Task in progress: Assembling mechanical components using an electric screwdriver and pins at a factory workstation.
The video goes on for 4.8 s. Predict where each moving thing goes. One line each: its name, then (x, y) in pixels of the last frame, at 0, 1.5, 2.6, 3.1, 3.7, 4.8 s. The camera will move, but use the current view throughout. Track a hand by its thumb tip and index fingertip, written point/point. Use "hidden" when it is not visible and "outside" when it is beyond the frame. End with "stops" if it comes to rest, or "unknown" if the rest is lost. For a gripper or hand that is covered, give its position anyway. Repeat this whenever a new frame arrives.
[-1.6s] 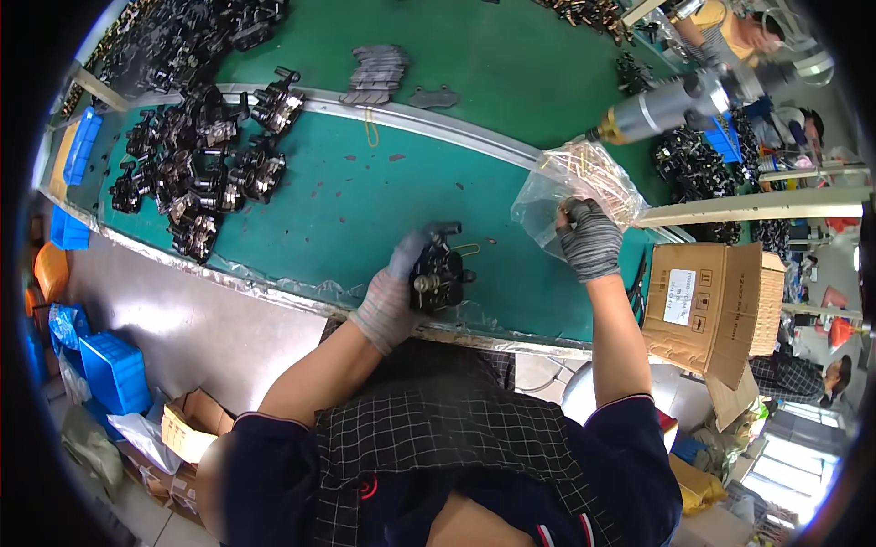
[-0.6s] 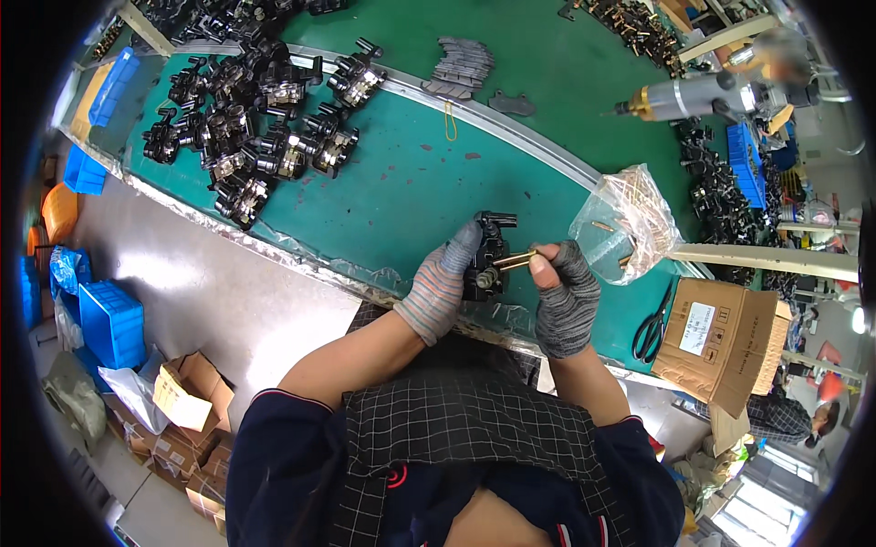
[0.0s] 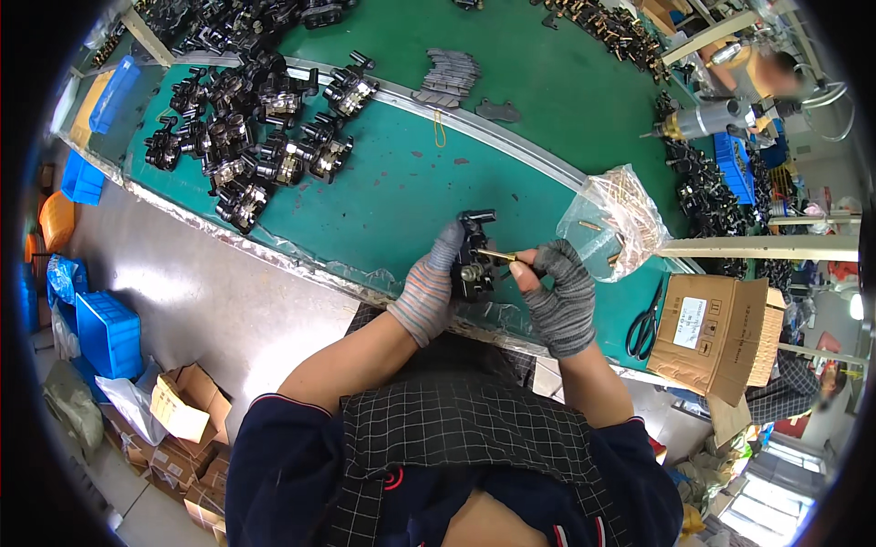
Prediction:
silver powered screwdriver: (709, 119) (604, 139) (671, 259) (659, 232) (695, 139) (695, 139)
black brake caliper: (474, 260) (485, 237) (491, 244) (501, 246) outside (334, 5)
pair of brass pins: (498, 256) (485, 212) (498, 272) hidden hidden hidden
left hand: (455, 221)/(483, 231) (457, 170)/(492, 192) (472, 187)/(508, 213) (479, 183)/(510, 207) outside (428, 110)/(454, 66)
right hand: (516, 271)/(523, 259) (669, 195)/(581, 99) (702, 331)/(665, 193) (697, 298)/(646, 165) (466, 119)/(471, 84) (446, 125)/(461, 63)

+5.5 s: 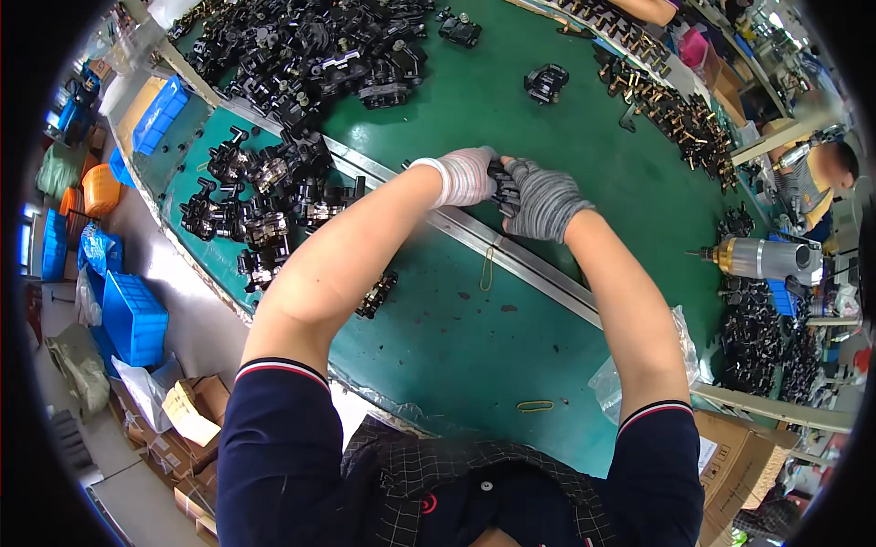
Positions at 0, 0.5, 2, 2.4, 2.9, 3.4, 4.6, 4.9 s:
black brake caliper: (399, 207) (399, 207) (522, 319) (503, 329) (503, 329) (498, 313) (519, 415) (507, 409)
stack of gray brake pads: (504, 187) (556, 242) (564, 239) stops
pair of dark brake pads: hidden hidden (547, 376) (494, 397) (502, 362) (503, 328) hidden hidden
pair of brass pins: hidden hidden hidden hidden hidden hidden (538, 429) (516, 443)
left hand: (486, 192)/(490, 164) (547, 214)/(531, 204) (519, 371)/(540, 346) (474, 406)/(476, 384) (477, 385)/(475, 367) (504, 339)/(522, 323) (517, 395)/(536, 393) (499, 388)/(530, 386)
right hand: (503, 230)/(506, 159) (545, 272)/(550, 226) (542, 388)/(554, 369) (511, 410)/(517, 389) (519, 375)/(528, 359) (509, 337)/(516, 321) (544, 433)/(557, 430) (531, 449)/(533, 440)

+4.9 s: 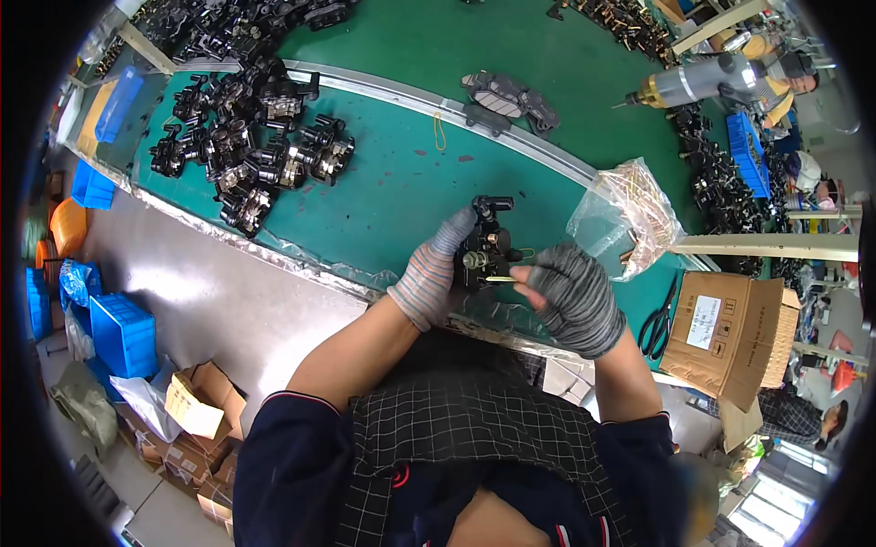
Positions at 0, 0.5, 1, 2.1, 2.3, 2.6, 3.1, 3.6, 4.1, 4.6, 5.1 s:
silver powered screwdriver: (698, 81) (684, 128) (634, 188) (665, 262) (705, 216) (710, 162) stops
black brake caliper: (485, 250) (484, 247) (499, 255) (513, 259) (514, 256) (399, 87) hidden hidden hidden hidden hidden
black brake caliper: (327, 150) (327, 150) (327, 150) (327, 150) (327, 150) (328, 151) (329, 151) (460, 215) (480, 161) stops
pair of dark brake pads: hidden hidden hidden hidden hidden hidden hidden (502, 145) (537, 222) (477, 235) (475, 190)
pair of brass pins: (501, 279) (490, 271) (500, 260) hidden hidden hidden hidden hidden hidden hidden hidden
left hand: (466, 206)/(502, 219) (465, 199)/(494, 214) (483, 201)/(516, 220) (501, 214)/(527, 230) (503, 204)/(528, 228) (378, 52)/(402, 69) (339, 144)/(336, 117) (454, 224)/(471, 203) (486, 219)/(498, 183) (454, 249)/(455, 224) (454, 210)/(452, 188)
right hand: (520, 287)/(518, 267) (677, 177)/(709, 118) (593, 213)/(592, 114) (620, 306)/(624, 181) (724, 211)/(702, 138) (579, 175)/(591, 163) (495, 136)/(502, 104) (513, 158)/(516, 130) (536, 234)/(544, 213) (496, 245)/(494, 220) (503, 200)/(502, 178)

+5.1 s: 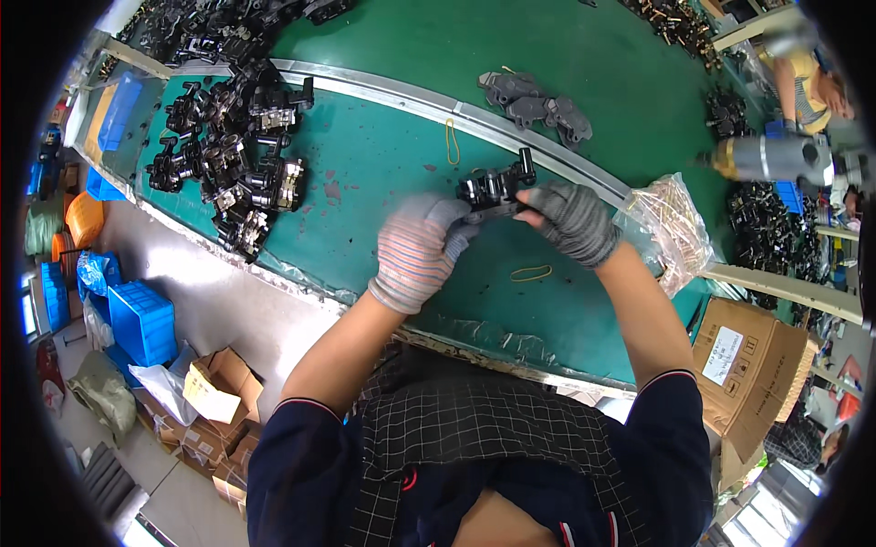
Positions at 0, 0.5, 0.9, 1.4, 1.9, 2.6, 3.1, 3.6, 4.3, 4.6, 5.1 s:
silver powered screwdriver: (769, 159) (769, 159) (769, 159) (769, 159) (769, 159) (769, 159) (769, 159) (769, 159) (678, 252) (665, 270) (692, 341)
black brake caliper: (495, 185) (498, 155) (501, 192) (516, 334) (481, 278) (441, 271) (394, 258) (466, 268) (494, 270) (491, 278) (502, 280)
pair of dark brake pads: (491, 212) (494, 161) hidden hidden hidden hidden hidden hidden hidden hidden hidden
pair of brass pins: hidden hidden hidden (636, 250) (496, 274) (474, 303) (492, 238) (475, 297) (503, 280) (500, 307) (510, 307)
left hand: (467, 235)/(464, 212) (486, 166)/(492, 132) (494, 205)/(476, 153) (500, 315)/(508, 296) (462, 244)/(486, 239) (414, 219)/(467, 215) (356, 216)/(404, 219) (436, 214)/(473, 213) (474, 211)/(516, 222) (474, 220)/(522, 230) (478, 216)/(523, 230)
right hand: (523, 221)/(522, 198) (504, 175)/(512, 161) (647, 237)/(655, 226) (628, 254)/(633, 240) (511, 287)/(512, 272) (485, 305)/(481, 286) (503, 242)/(505, 226) (495, 305)/(493, 286) (665, 315)/(634, 147) (626, 330)/(615, 165) (654, 451)/(680, 268)

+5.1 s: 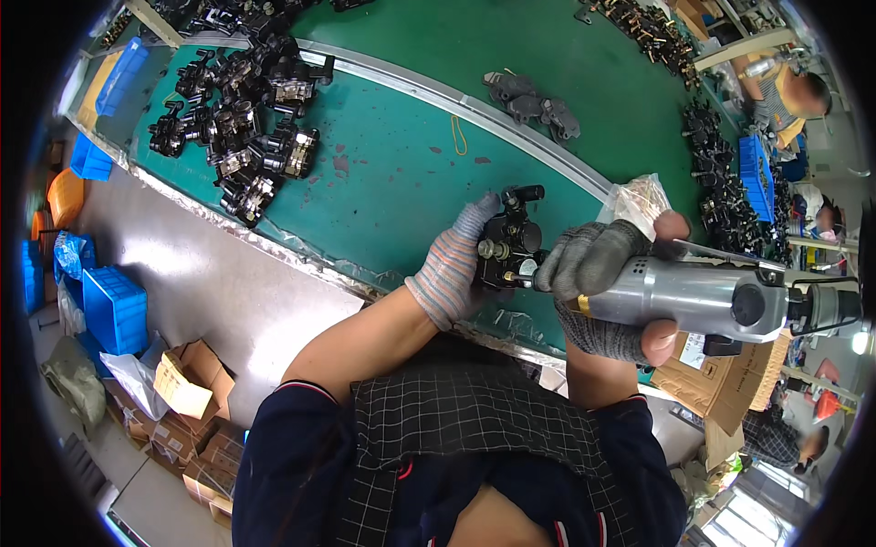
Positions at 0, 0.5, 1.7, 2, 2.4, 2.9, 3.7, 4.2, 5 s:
silver powered screwdriver: (677, 295) (701, 259) (734, 234) stops
black brake caliper: (294, 86) (294, 86) (405, 85) (485, 186) (510, 207) (510, 207) (495, 163) (516, 267) (495, 251)
pair of dark brake pads: hidden hidden (527, 229) (510, 244) (508, 253) (493, 231) hidden hidden hidden
pair of brass pins: hidden hidden hidden hidden hidden hidden (592, 259) (548, 274) (506, 285)
left hand: (486, 188)/(520, 209) (503, 194)/(528, 214) (372, 98)/(384, 84) (463, 190)/(479, 175) (489, 266)/(494, 241) (472, 249)/(482, 225) (500, 184)/(479, 141) (500, 224)/(515, 237) (475, 211)/(494, 204)
right hand: (671, 358)/(668, 203) (716, 312)/(712, 176) (522, 231)/(533, 210) (516, 253)/(524, 229) (523, 267)/(529, 246) (510, 247)/(515, 222) (609, 248)/(605, 249) (566, 286)/(572, 275) (521, 295)/(525, 287)

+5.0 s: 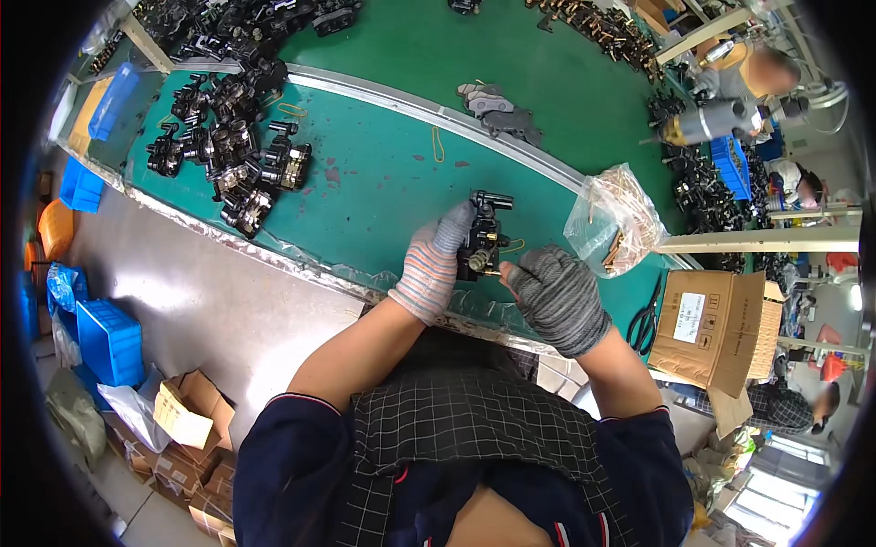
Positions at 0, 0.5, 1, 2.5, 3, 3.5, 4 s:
silver powered screwdriver: (712, 122) (712, 122) (712, 122) (650, 224) (653, 232) (650, 156) (671, 57)
black brake caliper: (480, 241) (471, 238) (479, 212) (460, 232) (472, 227) (452, 172) hidden
pair of brass pins: (494, 272) (495, 266) (495, 248) (478, 258) (485, 257) hidden hidden
left hand: (459, 205)/(476, 201) (444, 199)/(477, 207) (455, 178)/(483, 195) (432, 188)/(471, 206) (439, 177)/(477, 200) (434, 132)/(462, 156) (334, 25)/(331, 10)
right hand: (509, 281)/(512, 272) (486, 274)/(493, 259) (491, 252)/(493, 234) (653, 246)/(635, 124) (643, 270)/(627, 152) (657, 164)/(632, 90) (510, 138)/(513, 115)

